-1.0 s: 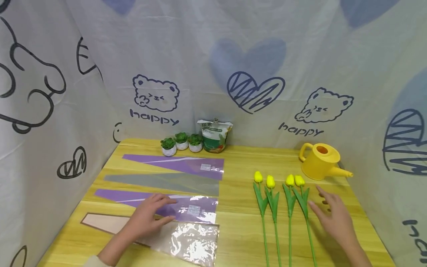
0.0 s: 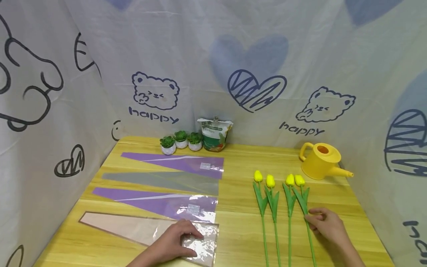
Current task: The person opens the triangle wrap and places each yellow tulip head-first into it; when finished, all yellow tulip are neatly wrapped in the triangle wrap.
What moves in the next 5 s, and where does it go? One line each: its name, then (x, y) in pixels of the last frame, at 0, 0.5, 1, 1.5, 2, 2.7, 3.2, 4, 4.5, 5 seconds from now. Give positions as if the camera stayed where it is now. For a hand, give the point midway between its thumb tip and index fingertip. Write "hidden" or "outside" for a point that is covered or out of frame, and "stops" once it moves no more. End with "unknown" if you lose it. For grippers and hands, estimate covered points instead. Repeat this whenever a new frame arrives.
left hand: (200, 241) (199, 239) (199, 238) (201, 236) (201, 238) (202, 235) (203, 234) (199, 236) (197, 229) (197, 229)

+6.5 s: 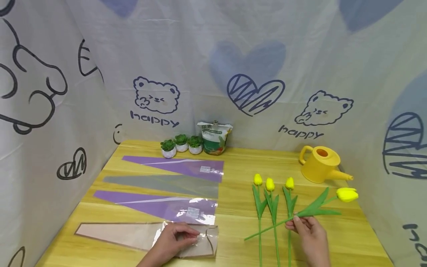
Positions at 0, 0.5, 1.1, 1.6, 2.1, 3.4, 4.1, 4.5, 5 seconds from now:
beige triangle wrap with brown border: (152, 237) (151, 236) (156, 236) (156, 235) (157, 235) (163, 233) stops
yellow tulip: (296, 217) (279, 219) (259, 224) (246, 226) (241, 227) (230, 225) (228, 225) (229, 228) (229, 228)
left hand: (198, 232) (198, 230) (203, 230) (202, 231) (204, 230) (211, 225) (214, 223) stops
right hand: (289, 210) (272, 213) (253, 218) (242, 221) (236, 222) (226, 221) (224, 222) (224, 228) (224, 227)

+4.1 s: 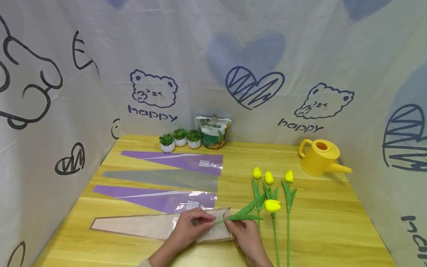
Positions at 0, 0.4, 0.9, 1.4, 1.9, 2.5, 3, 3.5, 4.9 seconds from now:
beige triangle wrap with brown border: (165, 226) (165, 227) (165, 226) (165, 226) (166, 227) (166, 226) (166, 226) (166, 226) (173, 224)
yellow tulip: (228, 219) (228, 222) (228, 222) (227, 223) (227, 223) (228, 223) (228, 223) (227, 222) (202, 227)
right hand: (223, 216) (223, 222) (223, 221) (243, 209) (261, 203) (255, 211) (255, 212) (257, 212) (237, 217)

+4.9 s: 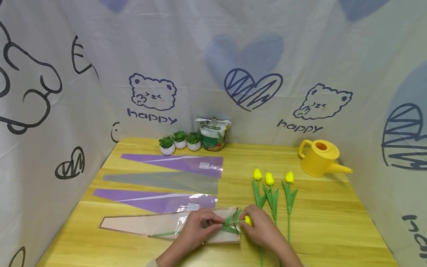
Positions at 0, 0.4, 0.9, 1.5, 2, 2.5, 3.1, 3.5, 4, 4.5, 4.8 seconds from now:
yellow tulip: (203, 229) (201, 229) (202, 228) (197, 228) (191, 229) (189, 228) (189, 228) (189, 229) (183, 227) stops
right hand: (237, 218) (234, 218) (239, 211) (236, 215) (234, 217) (234, 219) (234, 217) (234, 218) (232, 222) (227, 219) (227, 219)

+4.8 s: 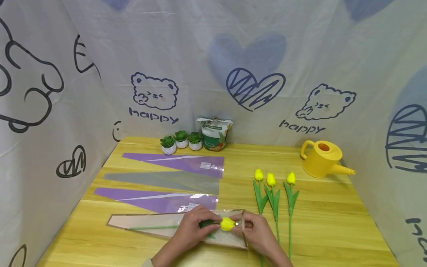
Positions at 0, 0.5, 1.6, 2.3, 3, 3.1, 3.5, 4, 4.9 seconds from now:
beige triangle wrap with brown border: (181, 225) (175, 228) stops
left hand: (219, 219) (215, 220) (214, 222) (213, 223) (212, 213) (209, 208) (204, 200) (205, 202) (204, 195)
right hand: (228, 220) (238, 216) (230, 223) (231, 224) (268, 205) (277, 204) (289, 211) (285, 214) (283, 218)

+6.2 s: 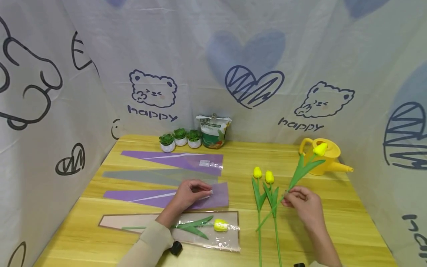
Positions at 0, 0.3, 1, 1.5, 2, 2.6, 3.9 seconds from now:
yellow tulip: (290, 188) (290, 187) (275, 186) (258, 190) (245, 191) (239, 193) (236, 196)
right hand: (280, 190) (279, 188) (266, 185) (249, 189) (238, 191) (232, 192) (234, 193)

